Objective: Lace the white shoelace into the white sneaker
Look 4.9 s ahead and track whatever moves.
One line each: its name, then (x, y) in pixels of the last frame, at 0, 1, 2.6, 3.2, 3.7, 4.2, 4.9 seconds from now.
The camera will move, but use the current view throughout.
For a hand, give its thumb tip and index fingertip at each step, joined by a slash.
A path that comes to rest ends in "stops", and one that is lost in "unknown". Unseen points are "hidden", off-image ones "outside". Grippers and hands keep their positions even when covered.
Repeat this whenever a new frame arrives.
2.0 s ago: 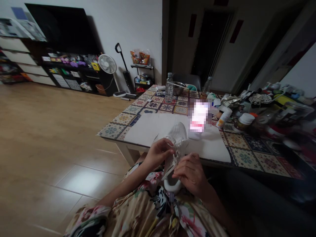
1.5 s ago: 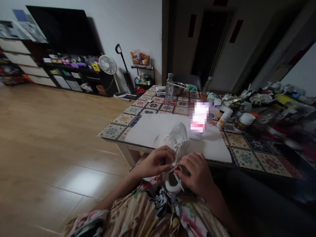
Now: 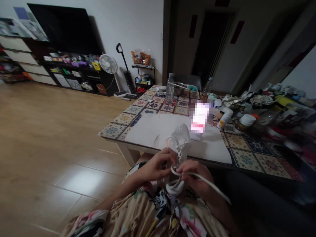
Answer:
white shoelace: (179, 171) (179, 163) (179, 163) (183, 170) (187, 174) (182, 171) (179, 162)
left hand: (178, 172)/(175, 170) (109, 172)/(116, 171) (121, 169)/(119, 175) (184, 174)/(183, 171) (185, 182)/(182, 181) (183, 173)/(181, 172) (146, 133)/(141, 134)
right hand: (185, 181)/(183, 179) (237, 167)/(225, 177) (242, 178)/(234, 183) (182, 174)/(181, 179) (195, 168)/(196, 175) (184, 173)/(183, 173) (226, 160)/(225, 164)

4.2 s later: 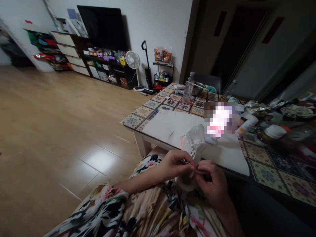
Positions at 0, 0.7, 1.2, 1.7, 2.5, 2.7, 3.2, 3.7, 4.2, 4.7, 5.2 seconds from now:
white shoelace: (196, 169) (192, 160) (191, 162) (194, 161) (192, 161) (193, 161) (193, 161) (193, 160) (192, 159) (190, 161) (190, 161)
left hand: (197, 172)/(194, 171) (162, 127)/(158, 127) (178, 161)/(178, 163) (187, 164)/(185, 171) (193, 167)/(191, 170) (195, 167)/(195, 158) (194, 168)/(189, 168) (193, 165)/(193, 163) (193, 163)/(190, 163) (188, 150)/(184, 153) (185, 151)/(182, 150)
right hand: (197, 172)/(196, 172) (246, 168)/(242, 172) (200, 167)/(200, 172) (207, 171)/(203, 172) (195, 164)/(191, 162) (194, 164)/(194, 164) (196, 164)/(195, 164) (193, 164)/(192, 165) (193, 166)/(188, 166) (191, 175)/(191, 178) (192, 168)/(193, 167)

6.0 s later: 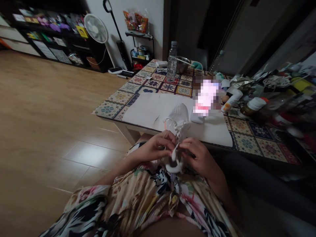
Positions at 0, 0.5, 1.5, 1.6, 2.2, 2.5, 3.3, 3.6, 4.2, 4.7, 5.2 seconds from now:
white shoelace: (175, 151) (178, 145) (179, 155) (179, 155) (180, 154) (182, 155) (179, 150) (184, 142) (178, 145) (177, 145) (179, 143)
left hand: (176, 157)/(175, 157) (123, 165)/(128, 164) (180, 158)/(177, 159) (180, 157)/(179, 159) (181, 158)/(177, 159) (177, 161)/(176, 162) (178, 153)/(173, 153) (162, 127)/(159, 130) (164, 141)/(163, 141) (161, 153)/(160, 154) (178, 150)/(177, 152)
right hand: (181, 153)/(177, 150) (225, 172)/(218, 175) (179, 161)/(179, 161) (179, 160)/(179, 160) (181, 157)/(177, 158) (188, 156)/(183, 160) (179, 158)/(176, 156) (210, 150)/(205, 152) (191, 154)/(192, 152) (197, 159)/(196, 160) (182, 143)/(180, 144)

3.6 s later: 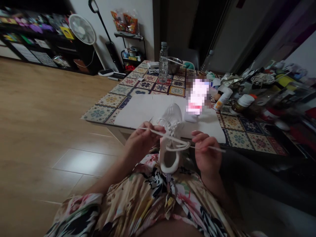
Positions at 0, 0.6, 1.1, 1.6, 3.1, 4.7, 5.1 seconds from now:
white shoelace: (177, 142) (172, 145) (171, 146) (173, 143) (172, 141) (172, 150) (173, 154)
left hand: (154, 129)/(151, 132) (157, 143)/(157, 143) (155, 155)/(154, 156) (171, 150)/(171, 153) (173, 147)/(171, 146) (170, 151)/(169, 147) (169, 151)/(169, 150)
right hand: (203, 148)/(199, 150) (185, 153)/(187, 151) (191, 158)/(191, 159) (176, 143)/(174, 144) (171, 148)/(172, 150) (199, 204)/(192, 196) (176, 152)/(169, 151)

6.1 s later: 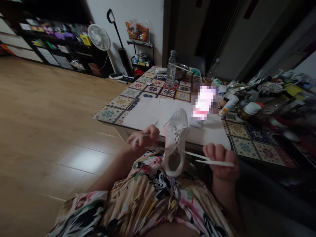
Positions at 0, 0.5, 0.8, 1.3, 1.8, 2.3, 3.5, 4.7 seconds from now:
white shoelace: (180, 149) (178, 150) (182, 158) (182, 154) (181, 156) (178, 145) (176, 149) (178, 144)
left hand: (139, 148)/(138, 151) (172, 168)/(171, 166) (184, 161)/(178, 160) (183, 165)/(179, 166) (183, 162)/(174, 159) (151, 119)/(146, 125) (160, 151)/(157, 153) (179, 150)/(177, 147)
right hand: (236, 169)/(225, 173) (209, 150)/(207, 152) (181, 162)/(179, 161) (185, 160)/(185, 157) (183, 160)/(180, 159) (218, 148)/(214, 152) (192, 159)/(193, 161) (178, 150)/(178, 150)

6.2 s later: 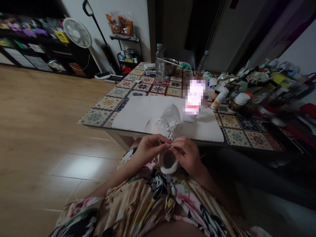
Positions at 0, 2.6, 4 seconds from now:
white shoelace: (171, 143) (167, 155) (163, 151)
right hand: (170, 149)/(169, 148) (184, 156)/(185, 150) (164, 157)/(161, 158)

